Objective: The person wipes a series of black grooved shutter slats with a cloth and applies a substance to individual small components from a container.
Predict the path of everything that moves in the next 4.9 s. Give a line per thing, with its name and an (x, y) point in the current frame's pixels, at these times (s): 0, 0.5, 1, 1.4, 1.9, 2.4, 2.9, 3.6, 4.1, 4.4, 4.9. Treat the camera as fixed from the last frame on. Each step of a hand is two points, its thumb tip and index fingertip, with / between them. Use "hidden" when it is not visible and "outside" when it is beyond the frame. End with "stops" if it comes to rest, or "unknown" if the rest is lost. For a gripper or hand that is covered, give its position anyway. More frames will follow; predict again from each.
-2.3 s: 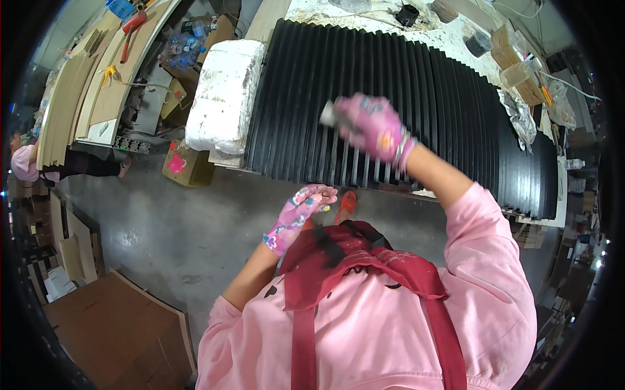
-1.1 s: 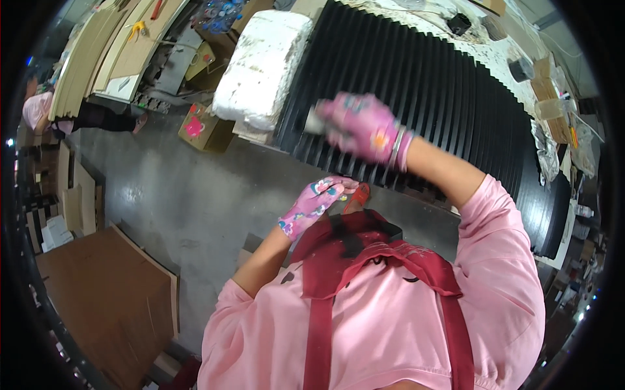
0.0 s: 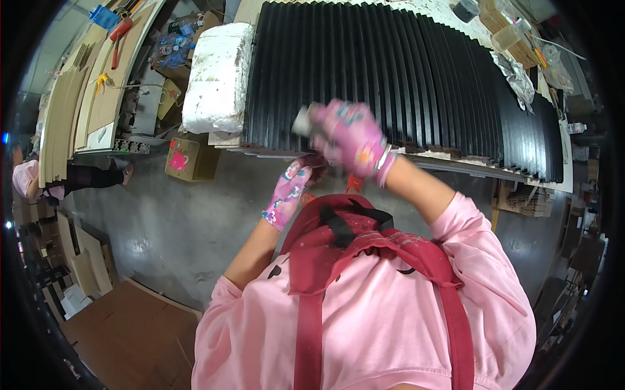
small black-stained sponge pad: (304, 122) (300, 123) (305, 163) (322, 139) (390, 81) (336, 145) (400, 60) (359, 96) (401, 80) (375, 149) (425, 60)
left hand: (307, 169)/(315, 158) (312, 165)/(317, 157) (292, 159)/(311, 153) (314, 154)/(323, 152) (358, 166)/(365, 156) (345, 164)/(349, 155) (373, 167)/(380, 159) (374, 170)/(375, 159) (386, 170)/(390, 160) (385, 163)/(388, 152) (406, 168)/(410, 154)
right hand: (320, 141)/(317, 126) (314, 139)/(308, 119) (323, 174)/(321, 162) (335, 157)/(331, 131) (388, 95)/(394, 79) (346, 162)/(347, 140) (404, 73)/(409, 64) (375, 106)/(366, 84) (409, 97)/(410, 78) (387, 163)/(380, 138) (429, 69)/(430, 54)

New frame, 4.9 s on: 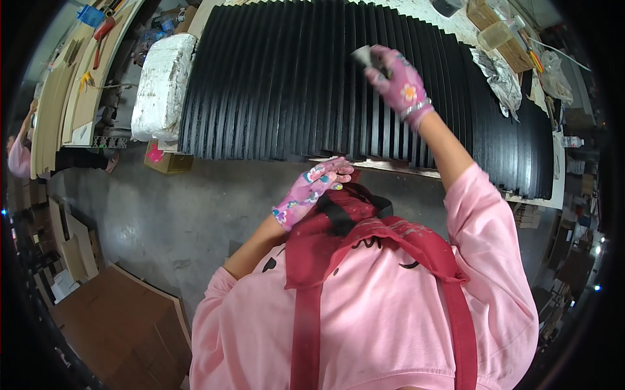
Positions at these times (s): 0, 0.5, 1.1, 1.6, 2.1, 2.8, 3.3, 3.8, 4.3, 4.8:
small black-stained sponge pad: (364, 57) (355, 26) (277, 121) (297, 70) (350, 9) (277, 74) (303, 46) (334, 11) (338, 35) outside
left hand: (336, 178)/(345, 163) (329, 169)/(339, 158) (327, 170)/(336, 161) (325, 171)/(335, 163) (328, 173)/(335, 165) (321, 176)/(334, 167) (324, 177)/(333, 169) (317, 177)/(321, 173) (291, 180)/(299, 180) (314, 184)/(309, 179)
right hand: (368, 67)/(373, 49) (355, 33)/(362, 26) (292, 130)/(285, 114) (312, 82)/(310, 67) (355, 19)/(359, 13) (295, 79)/(292, 68) (325, 57)/(313, 46) (338, 9)/(334, 13) (338, 18)/(341, 26) outside/(336, 6)

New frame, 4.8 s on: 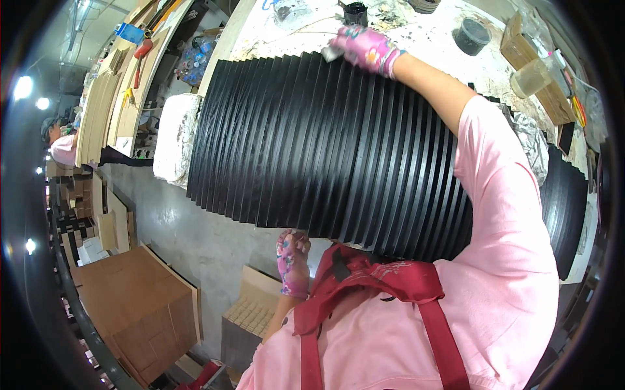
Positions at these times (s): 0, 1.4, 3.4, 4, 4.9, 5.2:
small black-stained sponge pad: (332, 53) (332, 44) (424, 59) (337, 113) (420, 67) (340, 130)
long black slat: (320, 141) (321, 141) (349, 166) (349, 158) hidden hidden
left hand: (297, 240)/(294, 234) (305, 242)/(307, 236) (327, 270)/(335, 267) (337, 259)/(354, 255) (344, 250)/(361, 247) (339, 250)/(358, 244)
right hand: (325, 53)/(328, 61) (331, 49)/(339, 44) (421, 65)/(433, 54) (343, 125)/(344, 110) (416, 75)/(423, 65) (345, 144)/(348, 123)

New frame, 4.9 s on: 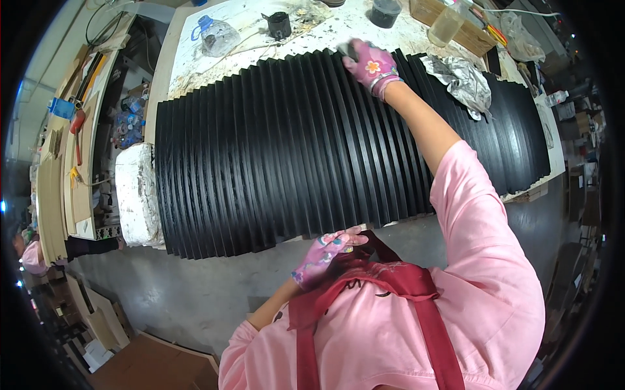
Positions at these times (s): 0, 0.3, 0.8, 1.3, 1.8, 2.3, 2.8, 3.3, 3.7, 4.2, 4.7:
small black-stained sponge pad: (348, 49) (297, 126) (335, 90) (304, 202) (308, 178) (346, 92) (391, 49) (319, 73) (352, 89) (333, 123) (342, 105)
left hand: (346, 238)/(359, 229) (342, 239)/(355, 228) (365, 237)/(377, 231) (359, 247)/(366, 237) (362, 242)/(372, 229) (372, 238)/(382, 229) (371, 242)/(377, 242) (368, 243)/(371, 249) (378, 252)/(389, 234) (378, 246)/(385, 227) (377, 242)/(386, 229)
right hand: (346, 57)/(349, 47) (307, 137)/(302, 117) (340, 100)/(340, 83) (324, 219)/(309, 197) (326, 191)/(315, 165) (351, 108)/(351, 86) (390, 50)/(396, 45) (326, 85)/(324, 75) (355, 100)/(361, 91) (342, 140)/(340, 125) (349, 117)/(349, 102)

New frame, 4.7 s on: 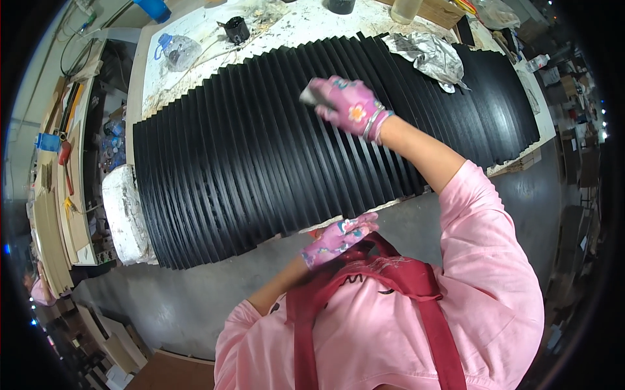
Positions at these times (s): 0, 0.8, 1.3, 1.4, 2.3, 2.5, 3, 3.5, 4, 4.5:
small black-stained sponge pad: (311, 96) (300, 162) (307, 190) (305, 196) (384, 115) (329, 192) (360, 166) (384, 162) (394, 149) (395, 95)
left hand: (363, 231)/(373, 217) (355, 213)/(364, 212) (358, 219)/(362, 207) (360, 223)/(366, 211) (367, 225)/(379, 215) (374, 223)/(381, 210) (378, 223)/(387, 211) (390, 221)/(397, 208) (401, 222)/(407, 211) (409, 213)/(410, 202)
right hand: (320, 107)/(319, 92) (314, 178)/(308, 156) (317, 205)/(316, 183) (323, 207)/(318, 181) (386, 128)/(393, 111) (339, 206)/(337, 184) (366, 186)/(371, 160) (386, 178)/(393, 158) (397, 166)/(402, 144) (395, 107)/(401, 89)

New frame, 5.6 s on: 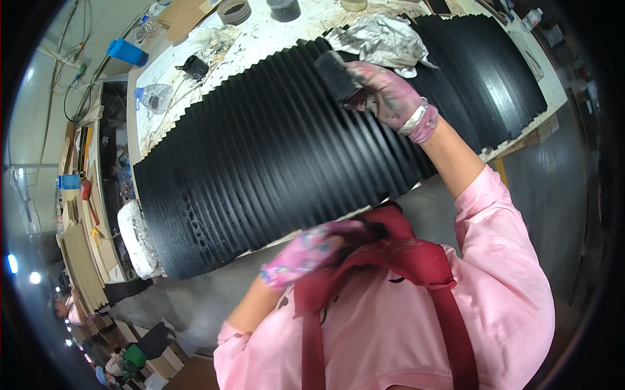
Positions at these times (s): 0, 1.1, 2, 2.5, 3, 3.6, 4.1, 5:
small black-stained sponge pad: (337, 77) (419, 50) (296, 134) (254, 82) (260, 47) (334, 148) (327, 114) (297, 61)
crumpled stained white cloth: (383, 43) (201, 156) (229, 203) stops
left hand: (342, 244)/(356, 223) (200, 151)/(182, 152) (341, 176)/(290, 164) (345, 173)/(291, 163) unknown
right hand: (353, 72)/(335, 73) (434, 47)/(417, 43) (302, 122)/(286, 129) (262, 83)/(261, 85) (256, 40)/(251, 37) (330, 130)/(321, 135) (318, 98)/(307, 98) (302, 55)/(294, 57)

